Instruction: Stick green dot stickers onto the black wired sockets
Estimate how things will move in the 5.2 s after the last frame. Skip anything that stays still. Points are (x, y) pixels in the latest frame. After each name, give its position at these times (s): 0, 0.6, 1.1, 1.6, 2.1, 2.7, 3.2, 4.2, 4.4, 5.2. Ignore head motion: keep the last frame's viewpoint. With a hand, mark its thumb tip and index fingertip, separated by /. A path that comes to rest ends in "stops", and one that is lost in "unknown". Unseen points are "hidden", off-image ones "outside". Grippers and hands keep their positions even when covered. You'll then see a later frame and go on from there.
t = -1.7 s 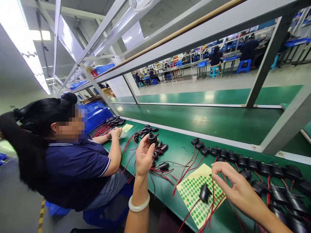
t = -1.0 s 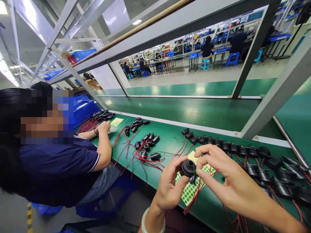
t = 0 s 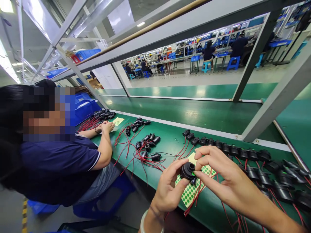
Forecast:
black socket with red wires: (188, 172) (187, 169) (188, 171) (188, 175) (188, 177) (186, 173) (190, 178) (192, 181) (191, 181) (192, 184)
green dot sticker: (194, 173) (192, 169) (191, 172) (191, 175) (190, 176) (191, 174) (193, 176) (196, 181) (195, 180) (197, 184)
left hand: (189, 179)/(190, 161) (187, 177)/(187, 159) (189, 178)/(190, 161) (188, 183)/(189, 164) (186, 185)/(188, 166) (187, 181)/(187, 164) (192, 186)/(192, 167) (190, 191)/(191, 170) (190, 190)/(190, 169) (193, 194)/(193, 173)
right hand: (198, 168)/(198, 173) (200, 179)/(191, 173) (200, 181)/(192, 175) (208, 187)/(197, 177) (208, 193)/(197, 179) (202, 187)/(192, 175) (201, 187)/(196, 183) (200, 182)/(201, 184) (198, 179)/(198, 184) (208, 184)/(200, 188)

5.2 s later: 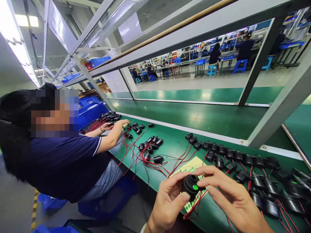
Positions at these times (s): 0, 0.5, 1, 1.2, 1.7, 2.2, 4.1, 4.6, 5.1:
black socket with red wires: (191, 186) (190, 186) (190, 187) (194, 189) (200, 191) (203, 196) (202, 152) stops
green dot sticker: (195, 187) (193, 185) (190, 183) (192, 181) (198, 179) (201, 182) hidden hidden hidden
left hand: (191, 197)/(192, 176) (190, 194)/(191, 173) (187, 195)/(189, 176) (190, 194)/(194, 178) (196, 203)/(188, 172) (205, 226)/(195, 181) (168, 183)/(172, 183) (181, 181)/(184, 173) (184, 183)/(186, 175)
right hand: (206, 187)/(198, 190) (200, 190)/(190, 186) (208, 195)/(204, 174) (203, 204)/(200, 177) (205, 200)/(200, 170) (207, 207)/(202, 173) (203, 156)/(203, 146) (196, 165)/(192, 167) (192, 170)/(191, 168)

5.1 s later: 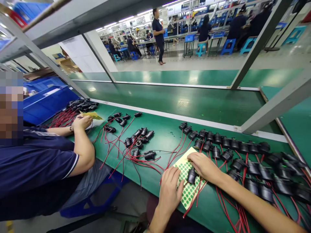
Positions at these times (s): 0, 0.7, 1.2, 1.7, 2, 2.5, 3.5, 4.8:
black socket with red wires: (150, 155) (150, 155) (150, 155) (150, 155) (150, 155) (150, 155) (150, 155) (188, 188)
left hand: (180, 180)/(182, 171) (181, 178)/(182, 172) (181, 179)/(183, 172) (181, 179)/(183, 172) (181, 179)/(182, 172) (181, 179)/(183, 173) (171, 174)/(172, 167) (194, 186)/(190, 176)
right hand: (188, 163)/(187, 161) (186, 164)/(185, 161) (188, 164)/(187, 163) (187, 163)/(188, 162) (186, 163)/(188, 161) (185, 161)/(187, 159) (190, 157)/(193, 161) (211, 201)/(206, 209)

